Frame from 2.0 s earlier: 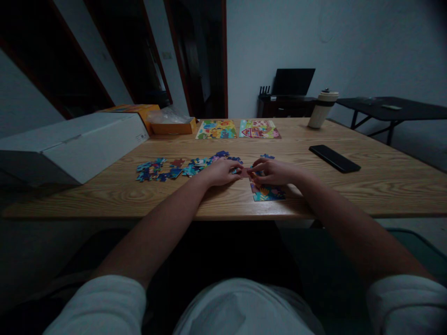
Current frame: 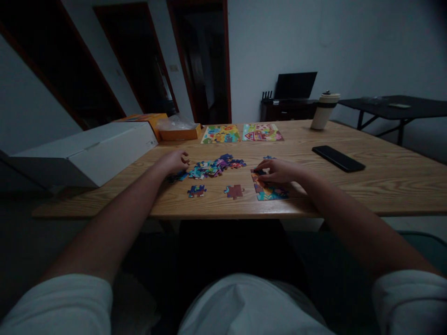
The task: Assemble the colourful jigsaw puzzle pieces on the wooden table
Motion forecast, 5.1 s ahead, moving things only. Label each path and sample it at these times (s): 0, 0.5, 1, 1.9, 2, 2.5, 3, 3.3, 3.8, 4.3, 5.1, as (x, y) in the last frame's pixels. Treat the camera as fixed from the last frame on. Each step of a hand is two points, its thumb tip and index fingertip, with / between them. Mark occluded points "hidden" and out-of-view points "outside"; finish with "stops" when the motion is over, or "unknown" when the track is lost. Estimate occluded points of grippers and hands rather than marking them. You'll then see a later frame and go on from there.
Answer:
brown jigsaw piece: (184, 160) (249, 174) (251, 173) (252, 173) (252, 173) (251, 174) (247, 173) stops
left hand: (189, 164)/(188, 159) (243, 170)/(250, 173) (247, 177)/(251, 177) (249, 179)/(252, 180) (248, 179)/(251, 180) (248, 180)/(248, 181) (247, 179)/(250, 164) (247, 169)/(245, 167) (248, 176)/(244, 175) (249, 175)/(250, 173) (241, 185)/(241, 176)
right hand: (257, 179)/(253, 172) (259, 178)/(253, 174) (259, 178)/(252, 172) (259, 179)/(254, 177) (260, 179)/(253, 176) (261, 178)/(253, 175) (259, 177)/(253, 170) (260, 177)/(253, 172) (260, 177)/(253, 172) (260, 177)/(252, 175) (265, 166)/(258, 163)

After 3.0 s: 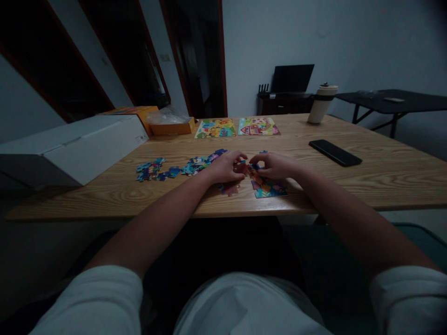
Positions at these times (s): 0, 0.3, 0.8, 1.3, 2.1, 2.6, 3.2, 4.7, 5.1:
brown jigsaw piece with a teal corner: (230, 189) (230, 189) (230, 189) (230, 189) (230, 189) (232, 184) (242, 178) stops
left hand: (243, 175)/(247, 160) (244, 164)/(241, 162) (244, 171)/(240, 170) (245, 171)/(246, 169) (237, 182)/(237, 172) (232, 190)/(238, 184) (243, 183)/(248, 181) (241, 191)/(244, 180) (236, 180)/(234, 179)
right hand: (256, 172)/(250, 165) (257, 173)/(249, 167) (257, 173)/(250, 168) (257, 172)/(248, 170) (262, 162)/(255, 158) (261, 163)/(256, 161) (259, 165)/(255, 163) (257, 177)/(246, 176) (258, 177)/(246, 175)

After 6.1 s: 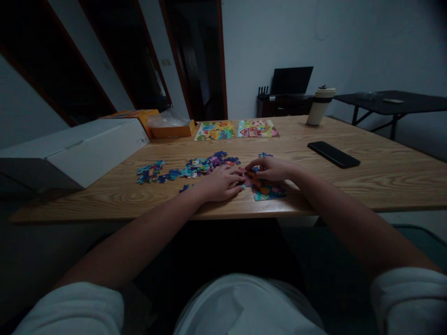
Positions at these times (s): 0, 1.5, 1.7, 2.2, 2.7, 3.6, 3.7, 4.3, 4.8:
dark blue jigsaw piece: hidden hidden hidden (274, 170) (274, 168) (243, 190) (244, 189) (266, 160) (265, 158)
left hand: (243, 188)/(247, 183) (241, 189)/(247, 184) (242, 189)/(246, 184) (246, 192)/(251, 171) (228, 166)/(233, 154) (243, 200)/(246, 184) (242, 200)/(246, 184) (187, 168)/(191, 160) (147, 170)/(150, 168)
right hand: (253, 176)/(246, 173) (251, 179)/(246, 176) (250, 180)/(246, 177) (269, 144)/(267, 144) (275, 176)/(273, 169) (246, 182)/(245, 180) (250, 173)/(249, 173) (265, 160)/(263, 160) (266, 163)/(263, 159)

